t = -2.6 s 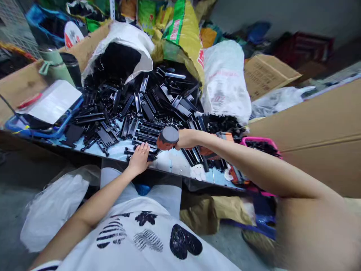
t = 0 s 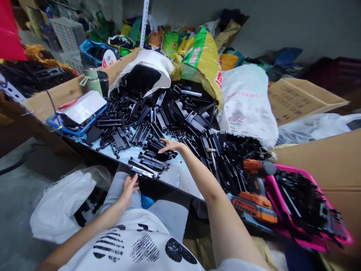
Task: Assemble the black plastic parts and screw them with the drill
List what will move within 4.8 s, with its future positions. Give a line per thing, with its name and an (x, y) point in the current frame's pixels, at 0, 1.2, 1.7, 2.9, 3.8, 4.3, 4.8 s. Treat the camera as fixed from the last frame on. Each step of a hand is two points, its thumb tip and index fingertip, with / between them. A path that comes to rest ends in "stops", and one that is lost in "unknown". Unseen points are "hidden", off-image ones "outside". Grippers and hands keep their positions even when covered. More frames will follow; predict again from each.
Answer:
bunch of assembled black plastic parts: (152, 158) (88, 205) hidden hidden hidden hidden hidden
white plastic sack: (68, 205) (69, 208) (73, 197) stops
left hand: (135, 173)/(136, 176) (87, 187)/(87, 191) (106, 144)/(104, 143) unknown
right hand: (159, 152)/(158, 140) (98, 169)/(100, 166) (120, 147)/(124, 141) (173, 159)/(170, 152) (173, 157)/(172, 149) (225, 128)/(226, 128) unknown

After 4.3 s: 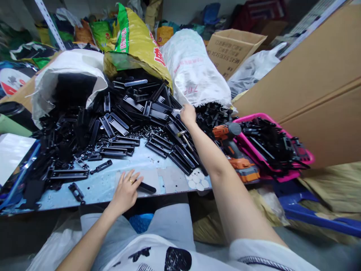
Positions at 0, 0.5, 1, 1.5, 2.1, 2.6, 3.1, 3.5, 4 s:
black plastic channel piece: (144, 187) (142, 181) (139, 181) (138, 181) (130, 185) (131, 184) (142, 180) stops
flat black plastic lever: hidden hidden (170, 120) (162, 135) (153, 189) (151, 186) (166, 182) stops
left hand: (134, 187)/(144, 177) (136, 181)/(144, 174) (142, 183)/(143, 175) (143, 183)/(144, 176) (153, 195)/(147, 179) (152, 192)/(147, 181) (143, 136)/(143, 136) (122, 168)/(124, 164) (125, 183)/(130, 176)

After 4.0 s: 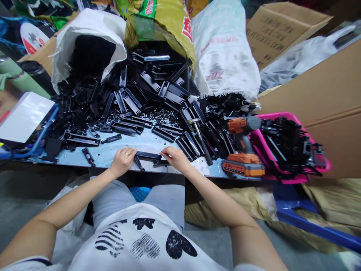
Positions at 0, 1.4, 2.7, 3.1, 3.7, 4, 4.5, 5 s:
small hammer with black handle: (201, 138) (173, 161) (205, 133) stops
black plastic channel piece: (147, 156) (148, 156) (149, 173) (161, 217) (148, 137) (145, 138) stops
short black plastic link: (138, 163) (147, 164) hidden hidden hidden hidden hidden hidden
flat black plastic lever: (162, 163) (162, 163) (164, 178) (177, 225) (151, 133) stops
black plastic channel piece: hidden hidden hidden hidden (161, 131) (161, 132) (163, 135) (151, 155)
short black plastic link: (111, 139) (111, 139) (111, 139) (111, 139) (111, 139) (115, 138) (132, 143) (143, 151)
left hand: (133, 156)/(139, 151) (151, 164)/(154, 154) (151, 168)/(145, 168) (145, 215)/(160, 193) (139, 138)/(138, 132) (115, 140)/(115, 137) (131, 146)/(133, 142) (142, 152)/(144, 145)
right hand: (162, 153)/(163, 156) (182, 160)/(183, 164) (167, 184)/(175, 173) (154, 188)/(143, 178) (159, 130)/(162, 128) (163, 133)/(162, 133) (160, 140)/(163, 132) (152, 161)/(151, 151)

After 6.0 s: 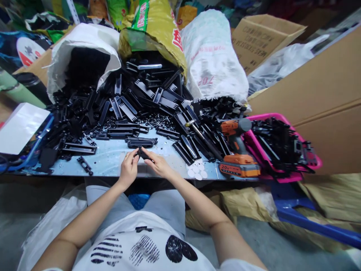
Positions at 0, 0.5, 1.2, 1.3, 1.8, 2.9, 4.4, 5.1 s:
black plastic channel piece: (146, 155) (153, 161) (148, 160) (147, 160) (139, 162) (145, 159) (145, 163) (159, 219)
short black plastic link: (138, 153) hidden hidden hidden hidden (136, 170) hidden hidden
flat black plastic lever: hidden hidden (181, 125) (163, 155) (155, 167) (169, 162) (158, 167) (174, 219)
left hand: (137, 157)/(139, 148) (144, 159)/(153, 156) (147, 163)/(149, 156) (149, 163)/(151, 157) (157, 173)/(153, 160) (137, 139)/(138, 136) (145, 171)/(148, 160) (142, 223)/(161, 204)
right hand: (147, 158)/(144, 146) (208, 112)/(212, 110) (184, 129)/(184, 129) (170, 154)/(169, 151) (159, 171)/(162, 167) (162, 121)/(162, 120) (159, 170)/(156, 158) (158, 193)/(146, 184)

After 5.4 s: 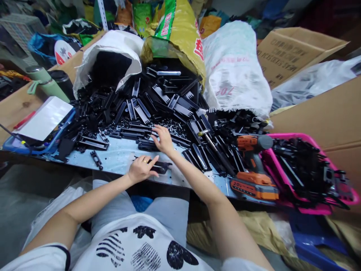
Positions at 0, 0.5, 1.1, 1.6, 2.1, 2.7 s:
black plastic channel piece: (155, 167) (153, 141) (147, 144) stops
flat black plastic lever: (161, 164) (158, 136) (150, 141) stops
black plastic channel piece: hidden hidden (156, 170) (161, 164) (162, 166) (162, 157)
short black plastic link: hidden hidden hidden (124, 142) (151, 157) (155, 155)
left hand: (160, 181)/(159, 161) (154, 140)/(153, 131) (117, 139)/(121, 134) (125, 145)/(128, 141) (150, 160)/(154, 153) (154, 157)/(158, 148)
right hand: (152, 140)/(151, 133) (163, 135)/(156, 129) (158, 173)/(155, 165) (158, 156)/(156, 153) (159, 160)/(156, 150) (161, 161)/(160, 147)

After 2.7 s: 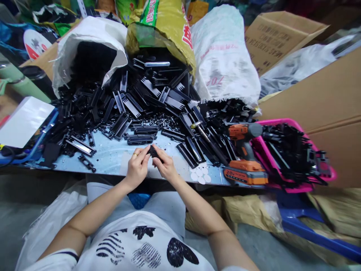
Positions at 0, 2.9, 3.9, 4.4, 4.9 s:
black plastic channel piece: (155, 154) (158, 157) (141, 167) stops
flat black plastic lever: hidden hidden (167, 151) (163, 174) (158, 171)
left hand: (147, 155)/(151, 145) (151, 160)/(156, 155) (161, 164)/(162, 155) (156, 166)/(159, 160) (160, 178)/(159, 162)
right hand: (155, 158)/(153, 143) (215, 84)/(221, 84) (172, 152)/(180, 129) (167, 179)/(169, 174) (162, 177)/(166, 174)

